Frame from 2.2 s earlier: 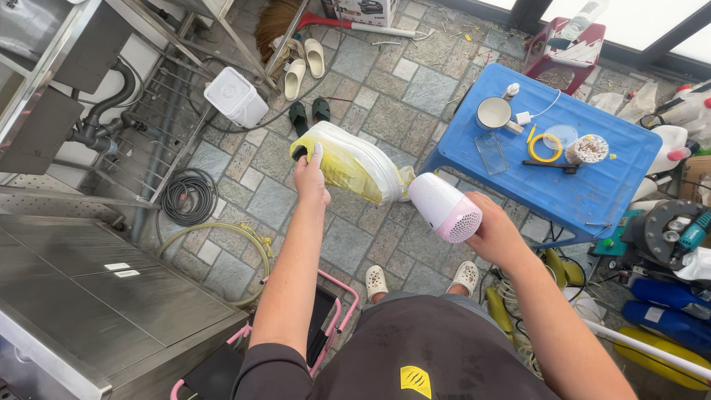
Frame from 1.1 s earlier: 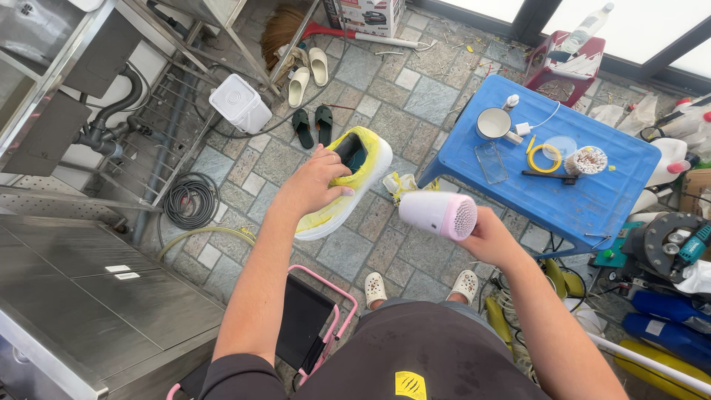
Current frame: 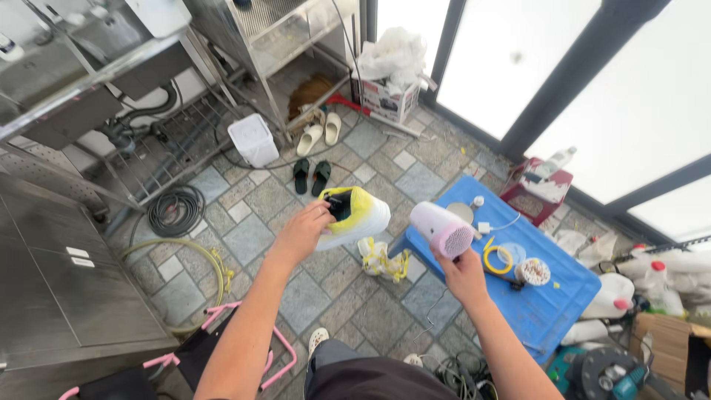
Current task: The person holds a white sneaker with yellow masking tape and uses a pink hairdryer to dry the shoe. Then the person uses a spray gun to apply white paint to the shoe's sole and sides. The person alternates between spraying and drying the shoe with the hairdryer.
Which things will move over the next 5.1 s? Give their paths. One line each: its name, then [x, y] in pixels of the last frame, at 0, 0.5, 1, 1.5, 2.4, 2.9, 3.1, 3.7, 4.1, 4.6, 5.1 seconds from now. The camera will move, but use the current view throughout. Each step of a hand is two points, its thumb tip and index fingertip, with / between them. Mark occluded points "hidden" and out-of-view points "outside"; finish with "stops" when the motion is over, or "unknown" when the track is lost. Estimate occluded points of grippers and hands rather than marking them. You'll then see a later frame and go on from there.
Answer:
white sneaker with yellow masking tape: [353, 218] [348, 202] [329, 202] [323, 210] [326, 220] [322, 213] [319, 213] [310, 216] [306, 213] [305, 219] [314, 229]
pink hairdryer: [442, 230] [441, 214] [407, 217] [414, 203] [408, 204] [367, 253] [387, 216] [383, 217] [357, 253] [370, 246] [391, 276]
left hand: [327, 229]/[332, 221] [317, 212]/[325, 205] [300, 214]/[310, 209] [292, 225]/[303, 219] [295, 229]/[307, 223] [302, 225]/[304, 215] [305, 220]/[305, 207] [301, 211]/[299, 200] [295, 202]/[292, 197] [295, 199]/[292, 197] [288, 201]/[281, 203]
right hand: [435, 250]/[437, 241] [434, 234]/[439, 227] [410, 238]/[413, 227] [418, 230]/[419, 219] [405, 228]/[412, 215] [381, 268]/[383, 242] [395, 239]/[398, 212] [385, 242]/[389, 221] [372, 271]/[365, 251] [378, 272]/[379, 249] [397, 297]/[398, 276]

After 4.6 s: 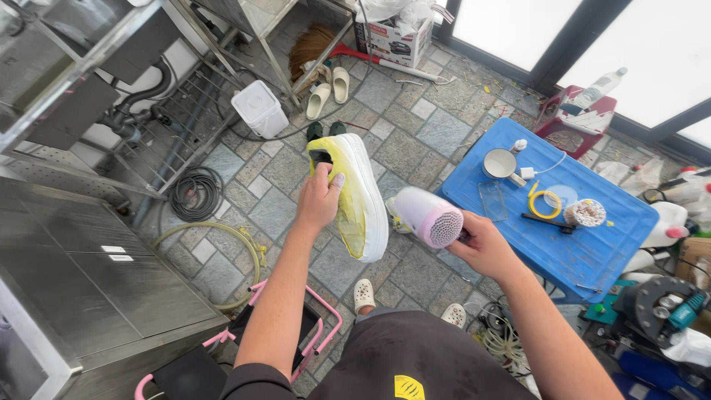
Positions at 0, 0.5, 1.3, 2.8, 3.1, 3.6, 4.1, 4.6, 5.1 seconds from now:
white sneaker with yellow masking tape: [353, 196] [357, 202] [372, 207] [354, 204] [363, 195] [375, 200] [405, 214] [438, 216] [436, 220]
pink hairdryer: [430, 218] [452, 246] [438, 231] [444, 203] [404, 235] [437, 205] [530, 234] [558, 268] [594, 274]
left hand: [340, 176]/[335, 173] [327, 177]/[318, 178] [336, 215]/[357, 212] [340, 211]/[348, 205] [350, 193]/[359, 192] [359, 198]/[367, 199] [389, 220]/[394, 213] [423, 217]/[428, 217] [422, 222]/[426, 223]
right hand: [443, 244]/[439, 220] [462, 267]/[459, 245] [459, 244]/[455, 226] [453, 229]/[459, 206] [425, 256]/[423, 232] [447, 235]/[465, 214] [527, 258]/[535, 254] [545, 289]/[551, 288] [572, 275]/[588, 271]

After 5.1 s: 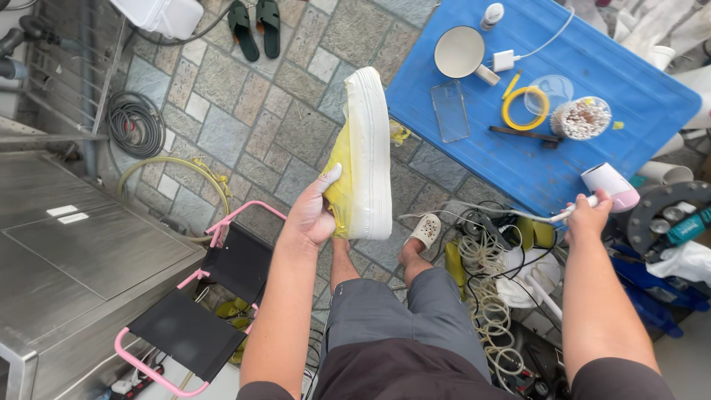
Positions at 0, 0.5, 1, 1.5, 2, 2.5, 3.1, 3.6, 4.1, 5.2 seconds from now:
white sneaker with yellow masking tape: [360, 159] [331, 161] [276, 213] [185, 215] [139, 269] [149, 272] [157, 273] [187, 289] [371, 345] [488, 276]
pink hairdryer: [608, 189] [623, 182] [548, 254] stops
left hand: [335, 169]/[349, 163] [311, 180]/[322, 168] [241, 257]/[257, 226] [104, 289]/[67, 249] [13, 304]/[57, 261] [33, 300]/[73, 261] [58, 294]/[91, 258] [112, 292]/[144, 256] [302, 346]/[334, 289] [445, 288]/[457, 249]
right hand: [577, 190]/[601, 181] [568, 186]/[597, 176] [334, 248]/[322, 206] [242, 271]/[235, 231] [162, 317]/[204, 295] [160, 316]/[202, 300] [156, 322]/[197, 308] [241, 314]/[261, 303] outside outside

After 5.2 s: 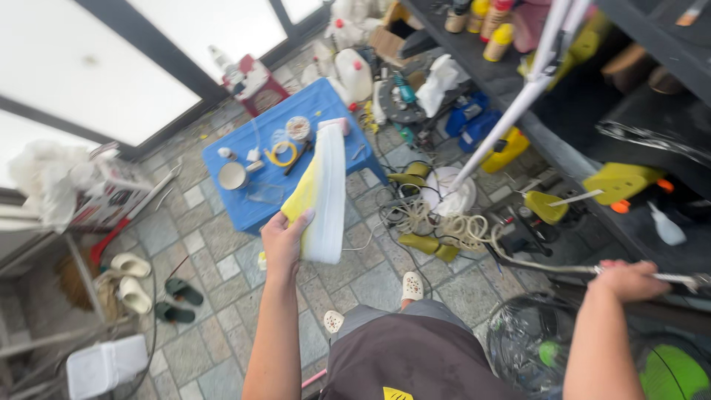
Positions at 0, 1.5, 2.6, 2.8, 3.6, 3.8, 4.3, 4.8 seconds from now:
white sneaker with yellow masking tape: [320, 194] [264, 240] [249, 248] [249, 249] [264, 252] [263, 252] stops
metal spray gun with paint cup: [655, 278] [351, 202] [328, 212] [331, 200] [316, 246] [321, 217] [313, 229] [310, 274]
left hand: [310, 212]/[305, 202] [259, 272]/[239, 274] [246, 281]/[227, 278] [245, 282]/[227, 278] [248, 275]/[243, 263] [246, 276]/[242, 265] [254, 281]/[244, 267] [252, 278]/[242, 260]
right hand: [662, 262]/[668, 265] [347, 230]/[347, 222] [327, 246]/[338, 244] [322, 226]/[337, 228] [327, 275]/[344, 275] [327, 245]/[339, 247] [319, 255]/[335, 258] [320, 304]/[339, 302]

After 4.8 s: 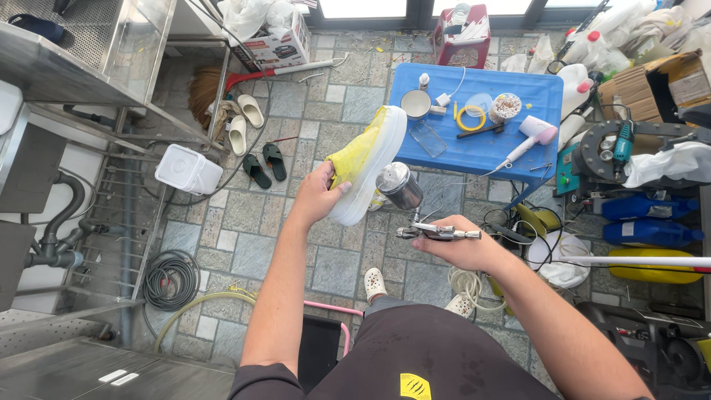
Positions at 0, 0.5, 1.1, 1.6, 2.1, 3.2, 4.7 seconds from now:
white sneaker with yellow masking tape: [367, 163] [362, 169] [354, 166] [352, 170] [352, 167] [344, 185] [381, 186]
metal spray gun with paint cup: [416, 212] [419, 197] [402, 225] [420, 196] [414, 215] [411, 206] [435, 179]
left hand: [347, 186]/[345, 165] [349, 197]/[347, 169] [349, 198]/[341, 163] [351, 201]/[342, 161] [352, 214]/[342, 159] [363, 205]/[354, 185] [384, 193]/[361, 179]
right hand: [413, 245]/[427, 252] [417, 223]/[425, 223] [402, 255]/[417, 262] [412, 221]/[423, 223] [411, 249]/[425, 254] [411, 235]/[416, 232] [415, 206]/[421, 214]

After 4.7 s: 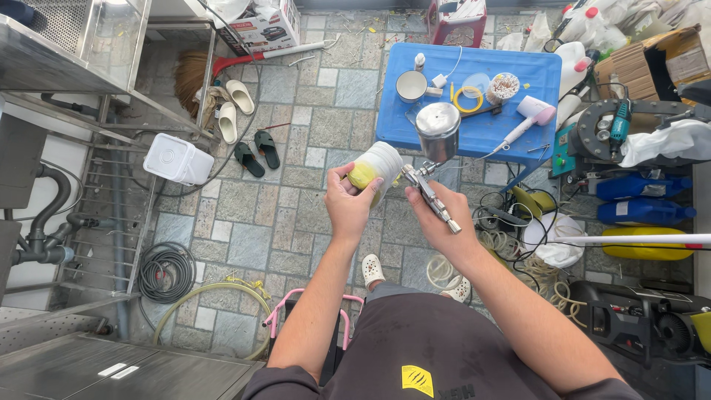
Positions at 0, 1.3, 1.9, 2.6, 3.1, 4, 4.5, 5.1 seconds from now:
white sneaker with yellow masking tape: [374, 171] [376, 175] [367, 178] [381, 175] [377, 186] [376, 187] [371, 184] [364, 192]
metal spray gun with paint cup: [431, 163] [450, 197] [444, 191] [436, 197] [449, 172] [450, 174] [418, 220] [453, 172]
left hand: [378, 179]/[354, 165] [372, 169]/[362, 147] [379, 177]/[368, 157] [380, 177]/[361, 165] [372, 182]/[358, 160] [365, 191]/[360, 160] [371, 162]/[350, 141] [366, 156]/[348, 156]
right hand: [411, 192]/[416, 200] [445, 228]/[455, 234] [437, 220]/[450, 230] [424, 226]/[431, 236] [445, 204]/[449, 206] [442, 206]/[448, 206] [420, 249]/[435, 248] [443, 201]/[451, 199]

